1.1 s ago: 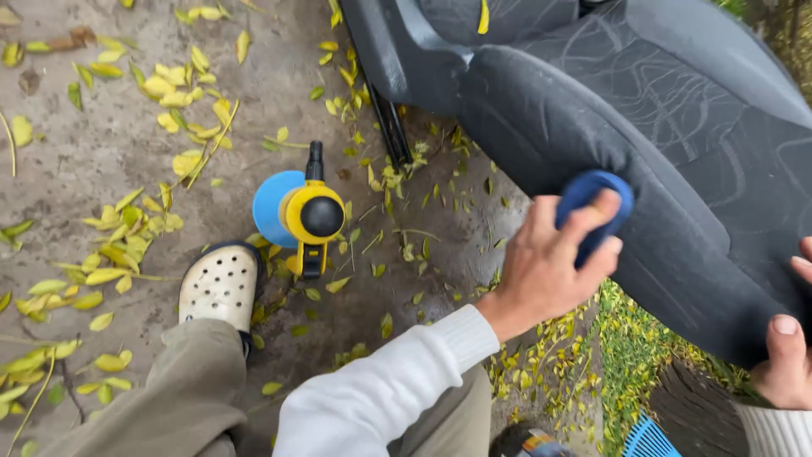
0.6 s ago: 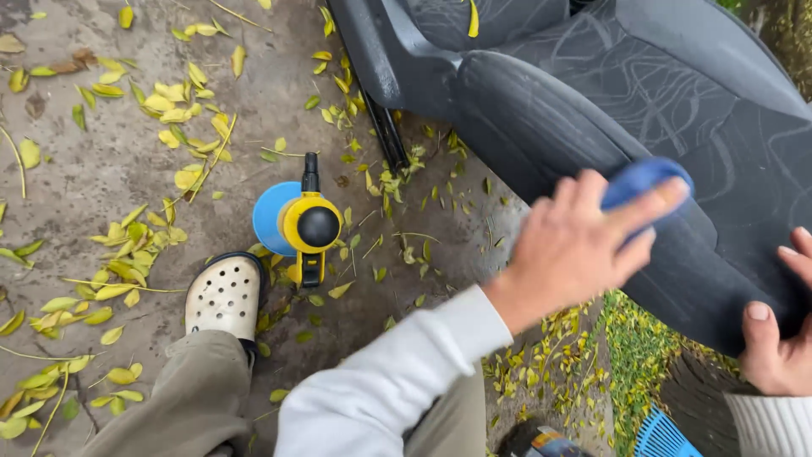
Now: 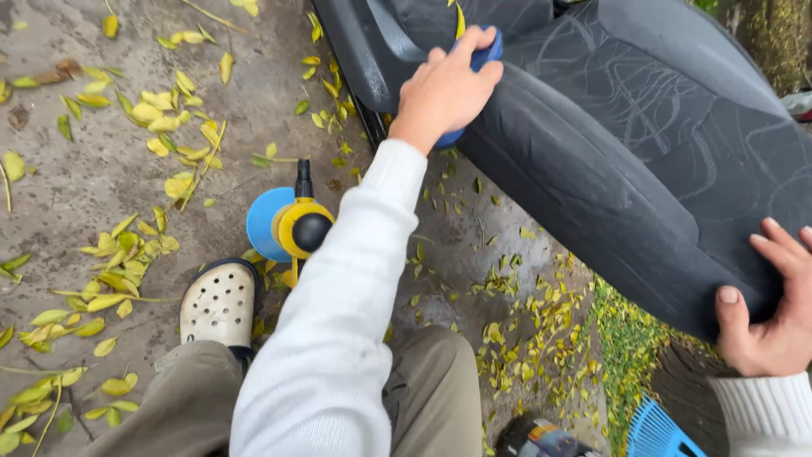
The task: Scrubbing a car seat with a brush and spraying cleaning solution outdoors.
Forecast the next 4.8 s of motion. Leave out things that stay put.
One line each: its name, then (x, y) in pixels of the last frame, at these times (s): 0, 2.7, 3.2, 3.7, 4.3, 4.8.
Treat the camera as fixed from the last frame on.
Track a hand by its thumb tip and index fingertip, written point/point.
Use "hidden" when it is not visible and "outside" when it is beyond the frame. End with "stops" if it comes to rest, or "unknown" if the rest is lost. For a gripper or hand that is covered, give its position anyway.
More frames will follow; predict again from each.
blue scrub brush: (475, 70) (439, 75) (439, 89) (455, 168) (469, 182) (483, 182)
left hand: (511, 76)/(509, 32) (447, 92)/(433, 58) (453, 118)/(434, 87) (468, 160)/(448, 129) (487, 179)/(462, 150) (509, 190)/(484, 162)
right hand: (720, 284)/(754, 241) (725, 298)/(762, 254) (728, 291)/(759, 252) (718, 290)/(747, 256) (716, 283)/(746, 250) (719, 284)/(755, 247)

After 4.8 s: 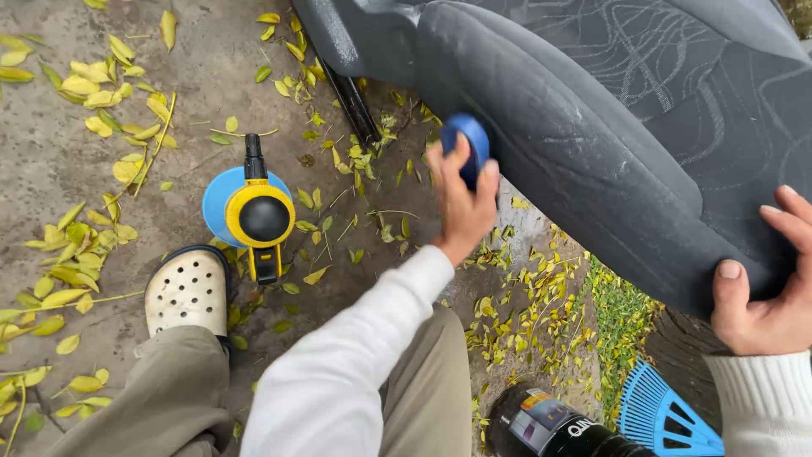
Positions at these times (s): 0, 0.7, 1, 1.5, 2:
blue scrub brush: (466, 150) (501, 106) (538, 74) (559, 76) (568, 99)
left hand: (495, 159)/(466, 127) (534, 153)/(505, 122) (568, 99)/(537, 70) (595, 111)/(563, 73) (612, 133)/(594, 94)
right hand: (729, 259)/(773, 214) (748, 255)/(782, 209) (765, 265)/(792, 211) (784, 258)/(789, 207) (787, 259)/(779, 208)

